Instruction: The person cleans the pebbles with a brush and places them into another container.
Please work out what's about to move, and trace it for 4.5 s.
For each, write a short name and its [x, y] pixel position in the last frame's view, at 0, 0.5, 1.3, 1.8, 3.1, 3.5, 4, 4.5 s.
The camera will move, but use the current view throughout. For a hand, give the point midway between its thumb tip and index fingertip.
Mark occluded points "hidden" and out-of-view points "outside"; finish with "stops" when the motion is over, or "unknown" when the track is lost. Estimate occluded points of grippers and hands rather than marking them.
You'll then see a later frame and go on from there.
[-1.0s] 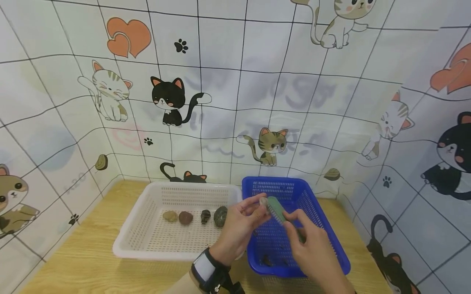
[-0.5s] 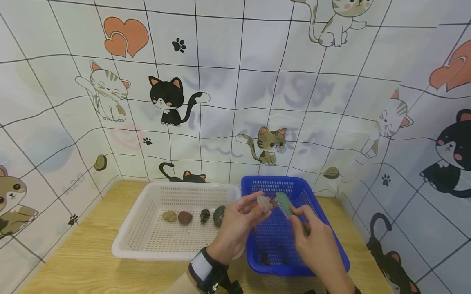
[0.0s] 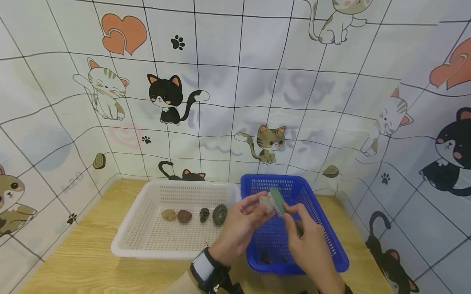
green scrub brush: [278, 203] [277, 201] [267, 205] [267, 205] [264, 202] [271, 206] [268, 199] [263, 202]
pale gray pebble: [266, 203] [267, 204] [259, 200] [258, 199] [257, 201] [259, 201] [260, 203] [256, 201]
right hand: [285, 215] [284, 216] [278, 219] [276, 217] [273, 216] [276, 220] [276, 213] [273, 214]

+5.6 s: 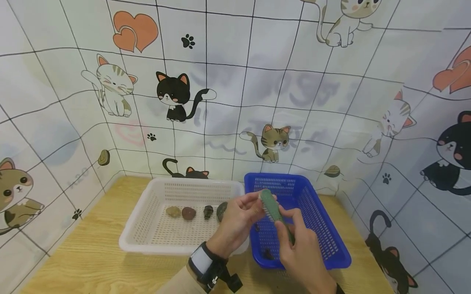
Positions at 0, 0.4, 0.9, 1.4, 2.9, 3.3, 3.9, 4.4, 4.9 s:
green scrub brush: [272, 207] [280, 198] [289, 203] [291, 207] [297, 211] [299, 214] [297, 214] [299, 202] [290, 203]
pale gray pebble: [261, 198] [265, 200] [260, 198] [245, 200] hidden [199, 228] stops
left hand: [271, 196] [269, 196] [261, 189] [250, 193] [210, 221] [205, 231] [205, 226] [212, 220] [210, 214]
right hand: [281, 217] [288, 208] [299, 213] [301, 216] [308, 220] [309, 223] [306, 220] [307, 206] [297, 205]

